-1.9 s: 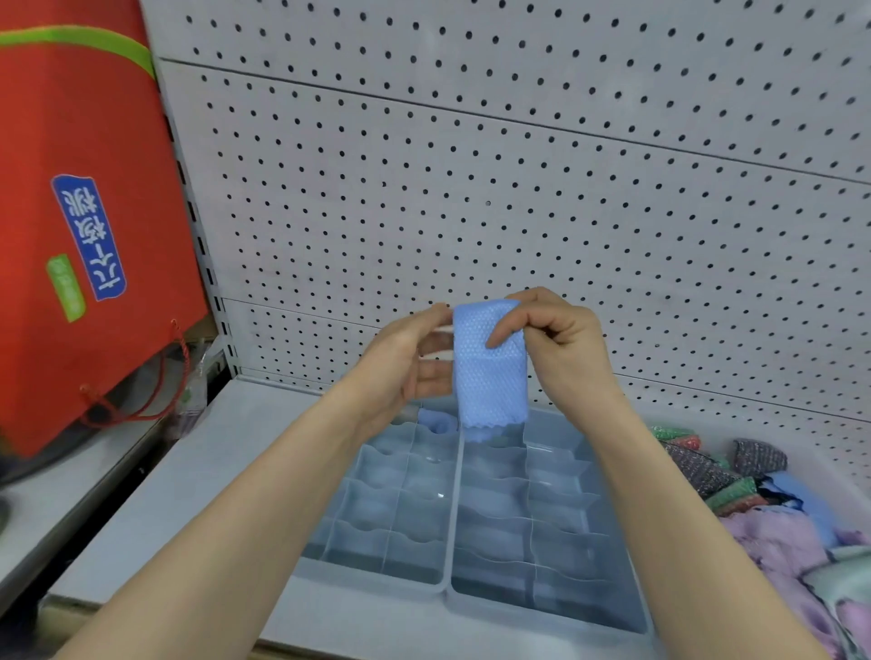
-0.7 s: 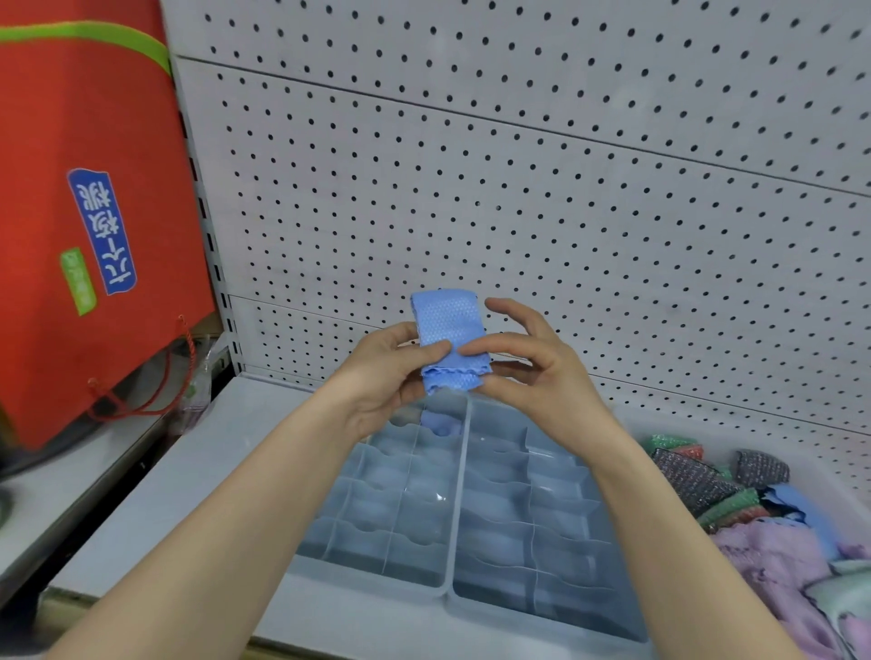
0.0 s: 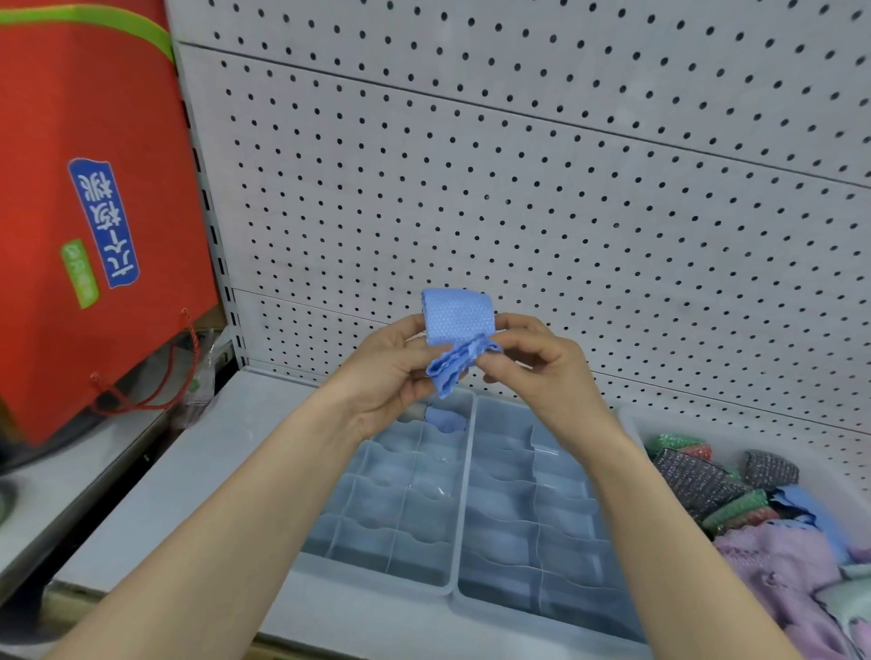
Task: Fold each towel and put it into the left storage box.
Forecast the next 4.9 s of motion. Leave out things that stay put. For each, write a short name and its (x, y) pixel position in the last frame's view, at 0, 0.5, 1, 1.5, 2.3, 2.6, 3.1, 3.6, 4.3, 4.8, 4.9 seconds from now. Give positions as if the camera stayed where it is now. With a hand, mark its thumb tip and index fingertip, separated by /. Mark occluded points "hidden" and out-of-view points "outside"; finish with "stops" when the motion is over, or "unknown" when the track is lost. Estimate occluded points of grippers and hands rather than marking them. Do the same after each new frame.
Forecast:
blue towel: (459, 333) (469, 329) (474, 356) (466, 395) (391, 421) (384, 434) (405, 439) stops
lilac towel: (778, 558) (778, 558) (778, 558) (778, 558) (778, 558) (778, 558) (778, 558) (733, 592) (722, 423) (563, 366) (568, 381)
left hand: (453, 355)/(461, 330) (467, 339)/(476, 312) (457, 361)/(459, 328) (442, 382)/(461, 387) (334, 429)/(343, 389) (316, 434)/(344, 395) (321, 435)/(349, 399) (645, 520)/(675, 508) (731, 406)/(708, 373) (576, 291)/(576, 286) (574, 304)/(572, 296)
right hand: (478, 357)/(472, 346) (488, 339)/(500, 353) (499, 351)/(503, 327) (482, 397)/(488, 405) (398, 430)/(399, 422) (402, 432)/(397, 429) (449, 442)/(443, 426) (751, 562)/(728, 543) (751, 334)/(755, 338) (658, 310)/(655, 300) (649, 303)/(641, 296)

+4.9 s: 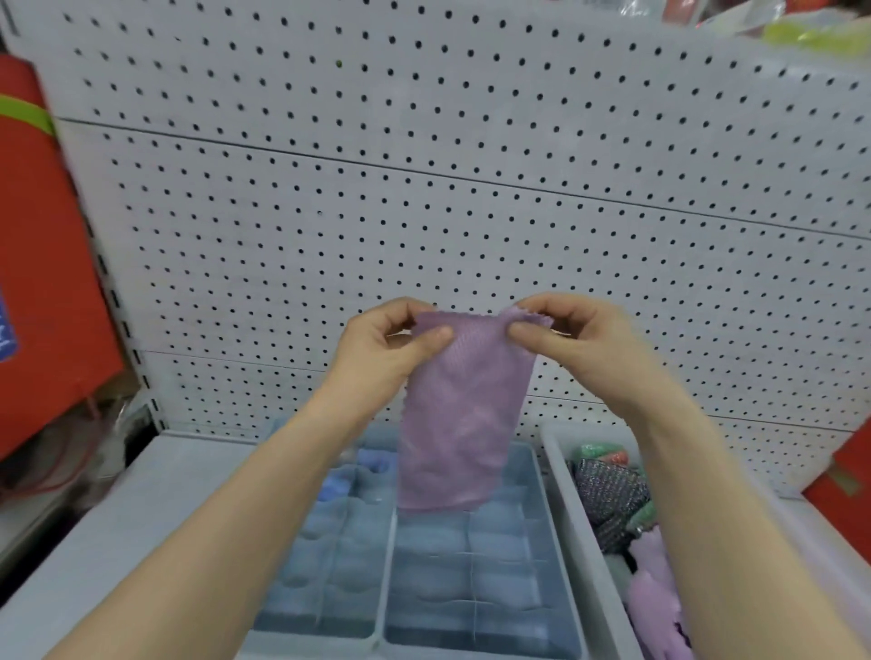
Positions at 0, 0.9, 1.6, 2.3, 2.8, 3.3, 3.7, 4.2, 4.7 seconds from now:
lilac towel: (463, 408) (417, 423) (420, 404) (436, 424) (441, 407) (441, 408) (421, 371) (451, 437) (435, 380)
left hand: (450, 337)/(447, 330) (429, 343)/(433, 340) (407, 311)/(419, 307) (445, 328)/(439, 271) (422, 347)/(434, 325) (440, 350)/(441, 321) (413, 313)/(412, 298) (424, 386)/(427, 379) (395, 349)/(413, 354)
right hand: (513, 330)/(505, 323) (466, 370)/(461, 332) (482, 354)/(464, 351) (448, 352)/(451, 339) (458, 317)/(435, 320) (446, 321)/(455, 317) (435, 374)/(431, 368) (446, 378)/(442, 368) (471, 354)/(452, 364)

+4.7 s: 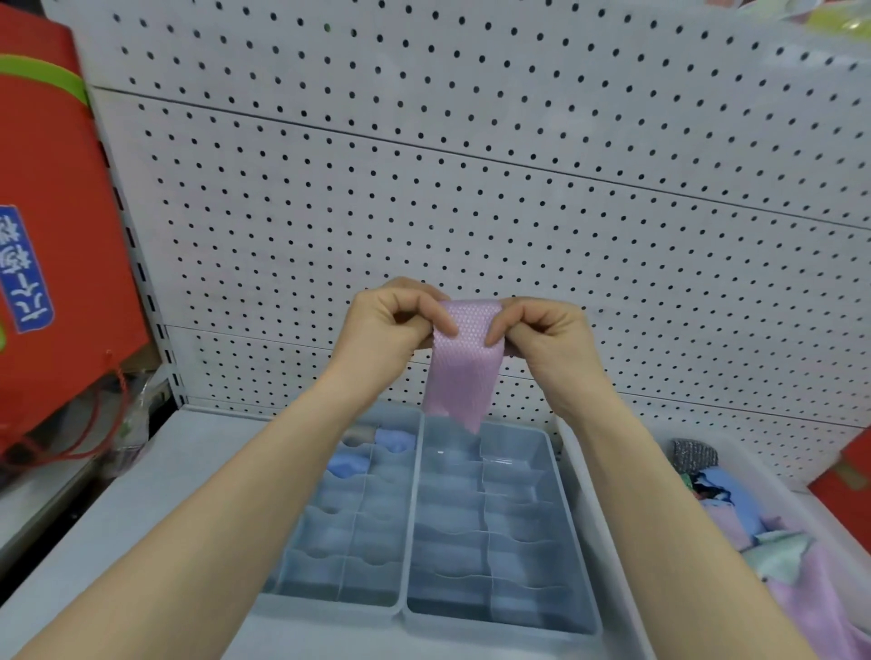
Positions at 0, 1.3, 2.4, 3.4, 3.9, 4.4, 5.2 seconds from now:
lilac towel: (464, 361) (435, 324) (431, 363) (446, 399) (399, 437) (398, 428) (378, 463)
left hand: (428, 328)/(451, 333) (431, 358)/(432, 322) (426, 369)/(433, 353) (437, 397)/(445, 374) (395, 437)/(388, 409) (339, 449)/(351, 427) (343, 458)/(352, 455)
right hand: (503, 336)/(488, 344) (459, 359)/(458, 354) (449, 395)/(441, 365) (448, 379)/(456, 371) (399, 443)/(400, 433) (405, 438)/(404, 429) (386, 458)/(389, 457)

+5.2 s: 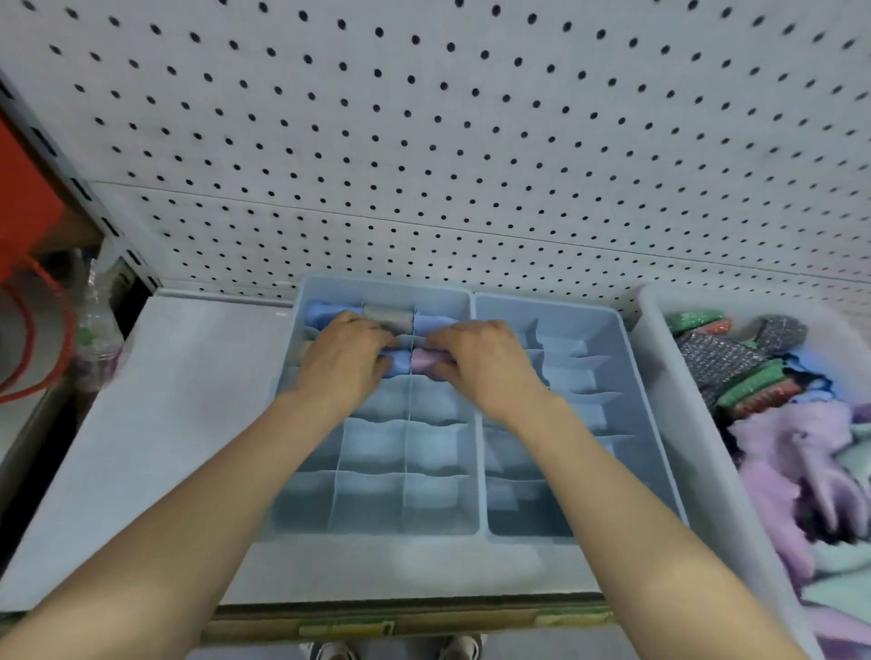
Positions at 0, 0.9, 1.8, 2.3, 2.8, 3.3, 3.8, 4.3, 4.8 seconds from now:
lilac towel: (806, 449) (814, 461) (735, 273) (595, 333) (579, 352) (611, 268) (606, 300) (578, 333) (598, 295)
left hand: (382, 355)/(391, 350) (723, 437)/(731, 418) (751, 132)/(761, 134) (539, 205)/(541, 84) (573, 207)/(561, 198) (590, 154)/(554, 141) (667, 101)/(716, 82) (641, 117)/(679, 87) (647, 154)/(673, 91)
right hand: (437, 355)/(439, 352) (788, 391)/(793, 395) outside (659, 201)/(629, 180) (687, 211)/(680, 159) (724, 156)/(742, 161) (750, 68)/(716, 128) (706, 96)/(700, 141) (694, 80)/(622, 142)

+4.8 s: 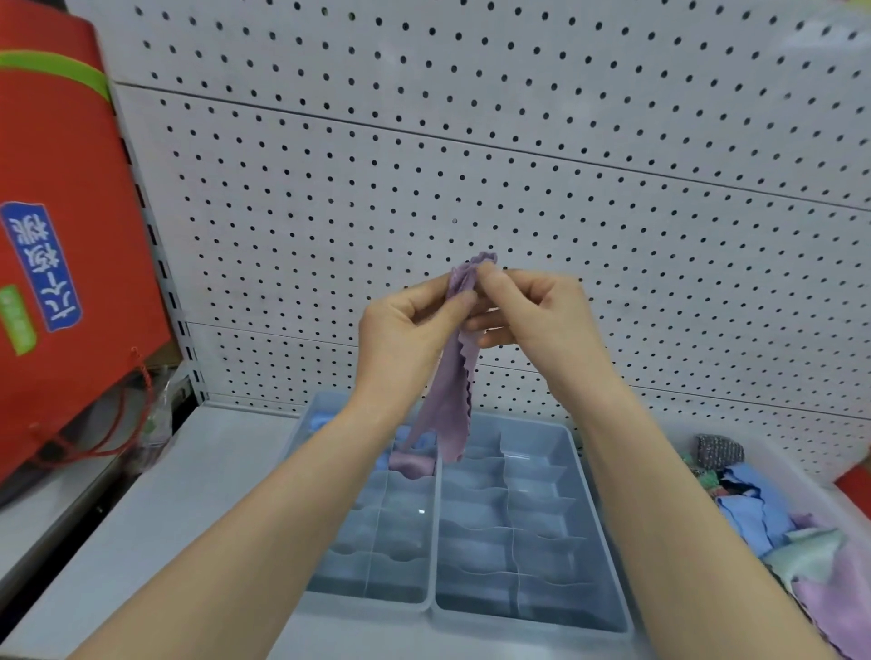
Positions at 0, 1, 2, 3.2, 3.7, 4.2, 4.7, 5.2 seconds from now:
left hand: (470, 299)/(475, 274) (440, 305)/(455, 300) (436, 339)/(436, 314) (424, 304)/(464, 320) (442, 334)/(457, 332) (437, 354)/(438, 334) (451, 352)/(455, 358) (434, 361)/(438, 344)
right hand: (481, 270)/(461, 294) (485, 341)/(461, 361) (470, 391)/(464, 314) (463, 319)/(480, 361) (462, 333)/(472, 323) (473, 357)/(459, 339) (495, 359)/(479, 369) (461, 368)/(455, 345)

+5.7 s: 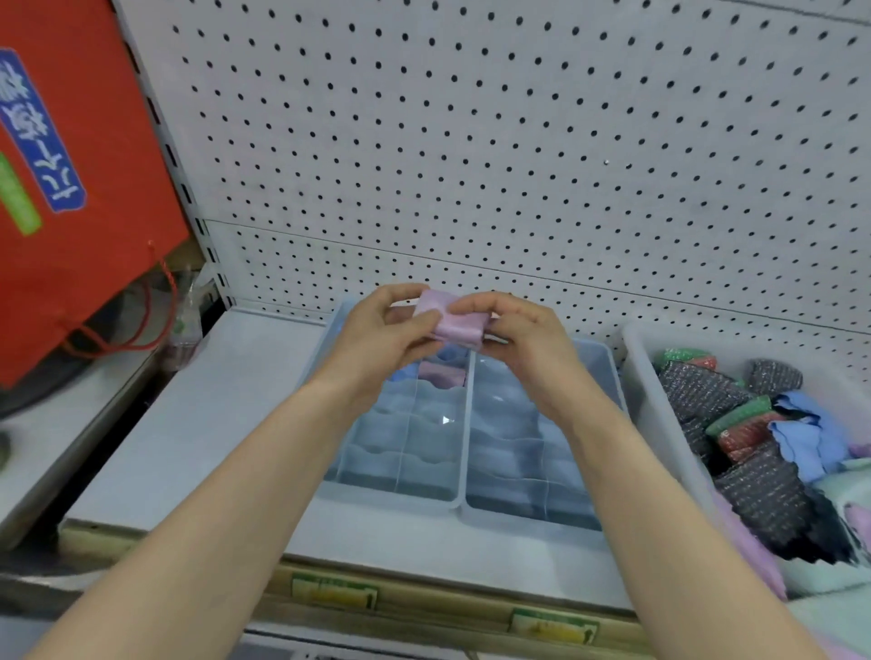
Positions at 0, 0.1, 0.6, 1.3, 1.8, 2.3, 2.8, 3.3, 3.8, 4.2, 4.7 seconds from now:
lilac towel: (453, 320) (439, 332) (372, 364) (332, 388) stops
pink towel: (749, 547) (749, 547) (749, 547) (749, 547) (749, 547) (790, 560) outside (790, 416) (698, 320) (639, 315) (693, 277)
left hand: (433, 313)/(427, 296) (425, 331)/(420, 305) (293, 367)/(300, 351) (301, 371)/(319, 360) (461, 396)/(482, 381) (703, 464)/(713, 444) (830, 399)/(777, 323) (613, 272)/(610, 263) (560, 265)/(592, 258) (513, 228)/(522, 237) (580, 237)/(591, 219)
right hand: (489, 327)/(454, 309) (459, 328)/(447, 313) (381, 377)/(380, 365) (333, 386)/(338, 374) (686, 428)/(672, 410) (706, 522)/(708, 503) (815, 361)/(791, 317) (698, 263)/(676, 258) (582, 263)/(577, 232) (621, 215)/(614, 221) (592, 220)/(600, 192)

